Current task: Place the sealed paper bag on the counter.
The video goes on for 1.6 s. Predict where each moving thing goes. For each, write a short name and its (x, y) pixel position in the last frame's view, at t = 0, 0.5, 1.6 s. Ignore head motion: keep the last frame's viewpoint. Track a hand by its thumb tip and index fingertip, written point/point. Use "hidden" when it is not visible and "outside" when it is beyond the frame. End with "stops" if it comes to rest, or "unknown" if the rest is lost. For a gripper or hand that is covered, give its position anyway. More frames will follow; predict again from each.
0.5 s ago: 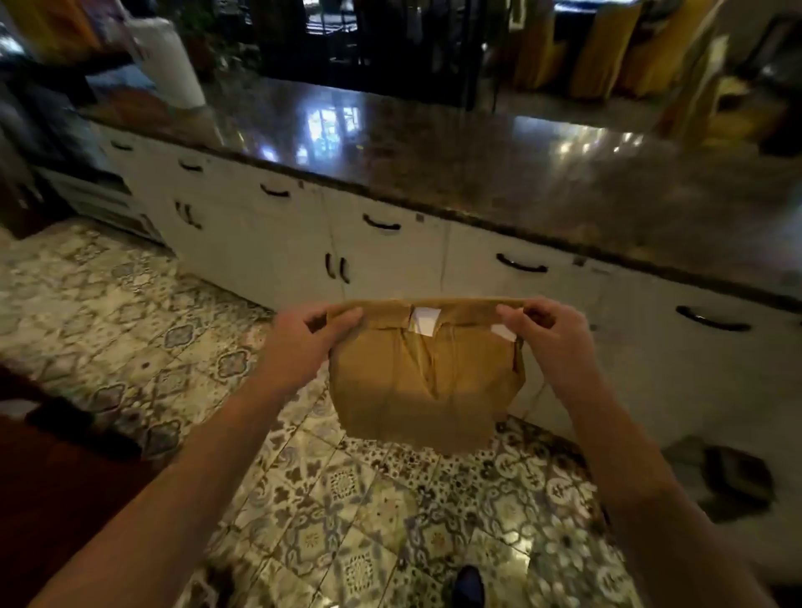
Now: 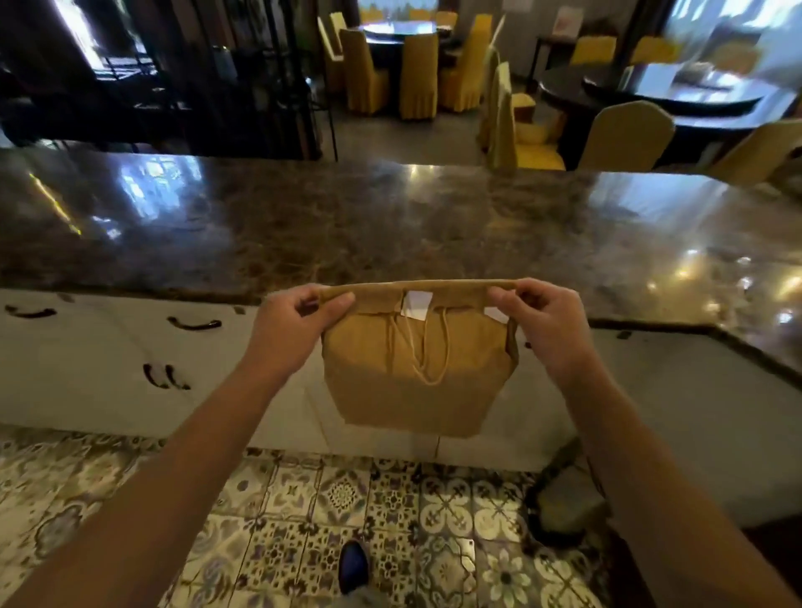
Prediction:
sealed brown paper bag: (417, 357) (414, 210) (417, 175)
left hand: (350, 296)/(349, 299) (370, 163)/(373, 164) (388, 135)/(386, 130)
right hand: (492, 289)/(488, 297) (475, 166)/(472, 170) (458, 140)/(468, 135)

